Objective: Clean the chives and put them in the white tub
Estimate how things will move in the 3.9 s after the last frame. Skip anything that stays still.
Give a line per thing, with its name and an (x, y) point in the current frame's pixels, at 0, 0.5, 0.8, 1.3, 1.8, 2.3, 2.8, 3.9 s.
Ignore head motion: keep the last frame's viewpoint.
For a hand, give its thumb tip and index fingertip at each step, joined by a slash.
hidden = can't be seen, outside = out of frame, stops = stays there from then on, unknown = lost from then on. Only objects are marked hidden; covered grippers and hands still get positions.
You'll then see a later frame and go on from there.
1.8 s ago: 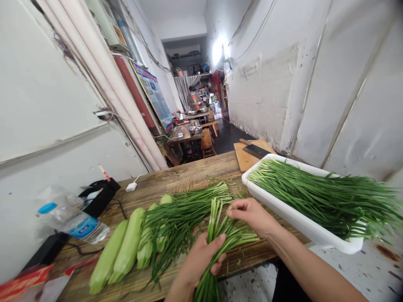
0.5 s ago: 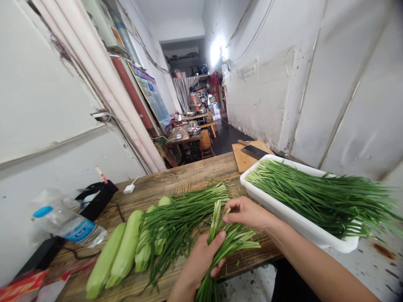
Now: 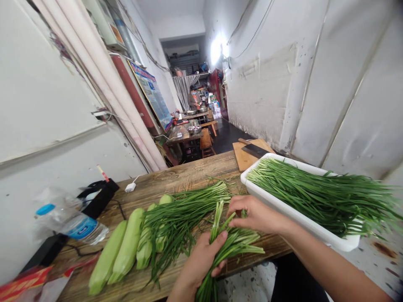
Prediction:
bunch of green chives: (219, 248) (221, 248) (222, 245) (223, 244) (223, 244) (222, 245) (222, 239) (221, 239)
right hand: (230, 223)/(228, 223) (233, 191)/(241, 207) (225, 208)/(227, 206) (223, 217)/(222, 222) (228, 220)/(226, 226) (239, 192)/(250, 204) (222, 215)/(227, 217) (230, 212)/(239, 218)

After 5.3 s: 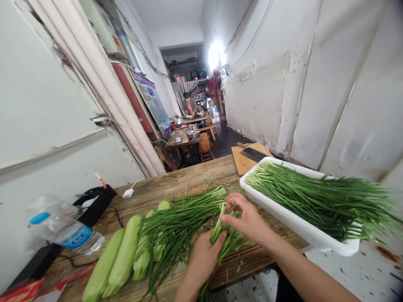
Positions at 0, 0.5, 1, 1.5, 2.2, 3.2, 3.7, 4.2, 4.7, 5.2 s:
bunch of green chives: (222, 241) (222, 239) (222, 235) (222, 235) (222, 237) (224, 238) (207, 229) (191, 220) (214, 226) (216, 229)
left hand: (225, 231)/(228, 239) (225, 229)/(228, 226) (222, 231)/(227, 223) (221, 233)/(224, 221) (223, 238)/(227, 225) (226, 234)/(229, 234) unknown
right hand: (224, 215)/(227, 211) (228, 221)/(228, 224) (228, 219)/(227, 224) (228, 222)/(229, 224) (233, 229)/(229, 232) (236, 192)/(235, 203) (234, 197)/(239, 211) (225, 194)/(229, 201) (217, 218)/(217, 218) (222, 218)/(223, 219)

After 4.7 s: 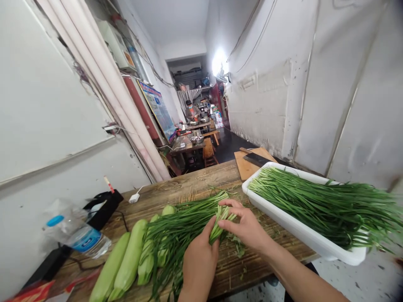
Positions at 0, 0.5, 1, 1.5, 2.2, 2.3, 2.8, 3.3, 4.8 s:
bunch of green chives: (216, 232) (218, 234) (216, 236) (216, 237) (218, 247) (218, 249) (219, 252) (216, 247) (203, 238)
left hand: (214, 235)/(214, 218) (215, 238)/(217, 222) (215, 243)/(215, 226) (214, 243)/(215, 227) (225, 238)/(228, 246) (229, 239)/(229, 250) (229, 239)/(228, 255) (224, 236)/(227, 236) (210, 224)/(209, 240)
right hand: (218, 223)/(219, 223) (224, 223)/(225, 224) (243, 193)/(245, 206) (225, 214)/(228, 219) (220, 214)/(233, 228) (222, 213)/(229, 229) (226, 240)/(225, 239) (235, 201)/(242, 211) (242, 218)/(251, 237)

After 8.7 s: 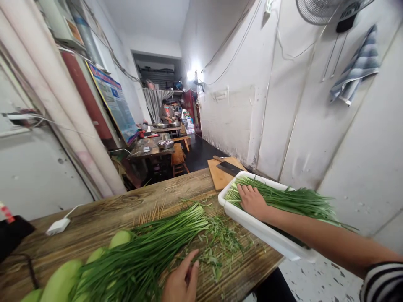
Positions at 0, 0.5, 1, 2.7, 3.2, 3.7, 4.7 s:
bunch of green chives: (154, 239) (154, 239) (154, 239) (169, 225) (155, 189) (105, 188) (179, 272)
right hand: (239, 197)/(237, 185) (234, 271)/(237, 276) unknown

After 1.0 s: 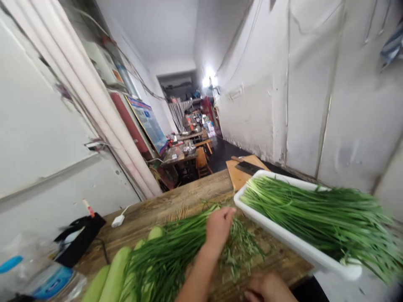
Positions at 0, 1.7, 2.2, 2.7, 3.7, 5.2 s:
bunch of green chives: (176, 241) (191, 223) (175, 191) (129, 192) (190, 267) (186, 273)
left hand: (233, 209)/(236, 219) (207, 211)/(208, 207) (183, 172)/(177, 177) (150, 150)/(139, 160) (200, 242)/(205, 232) (205, 252)/(205, 264)

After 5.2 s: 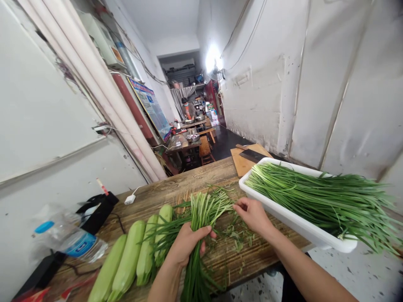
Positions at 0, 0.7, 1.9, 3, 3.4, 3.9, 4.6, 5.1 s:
bunch of green chives: (198, 241) (197, 240) (193, 241) (200, 236) (199, 238) (201, 237) (204, 236) (207, 237)
left hand: (213, 226)/(213, 236) (216, 228)/(209, 241) (213, 232)/(206, 243) (217, 224)/(213, 238) (215, 228)/(208, 238) (218, 228)/(211, 239) (223, 230)/(216, 239) (226, 233)/(218, 246)
right hand: (235, 206)/(237, 213) (232, 203)/(237, 213) (234, 199)/(239, 211) (226, 223)/(227, 229) (238, 198)/(246, 207) (235, 196)/(243, 207) (230, 223)/(233, 223) (238, 202)/(242, 214)

